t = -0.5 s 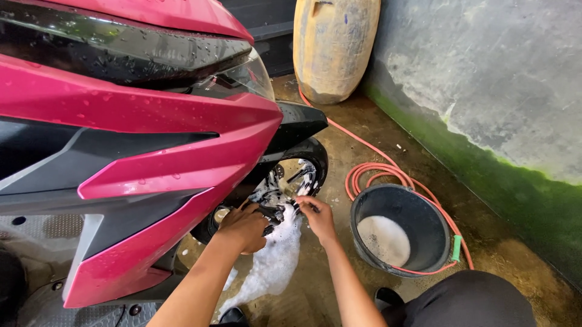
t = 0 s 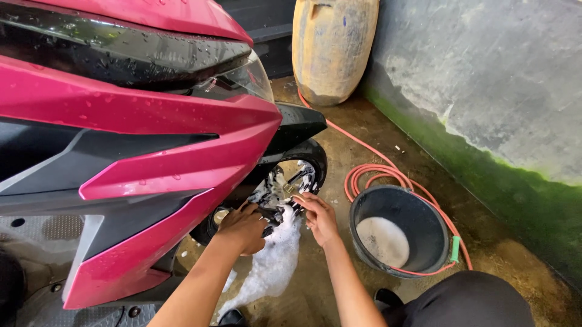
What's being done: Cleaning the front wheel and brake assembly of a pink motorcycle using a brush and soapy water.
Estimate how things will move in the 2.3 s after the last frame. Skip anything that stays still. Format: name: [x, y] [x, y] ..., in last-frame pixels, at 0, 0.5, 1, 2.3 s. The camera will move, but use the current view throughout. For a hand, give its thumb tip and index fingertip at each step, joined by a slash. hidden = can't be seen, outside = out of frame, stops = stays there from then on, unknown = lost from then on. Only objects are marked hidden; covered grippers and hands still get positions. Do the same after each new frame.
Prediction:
small black-handled scrub brush: [297, 202] [297, 199] [300, 206] [307, 191]
right hand: [307, 201]/[304, 194] [305, 202]/[302, 197] [296, 208]/[290, 202] [309, 204]/[303, 191]

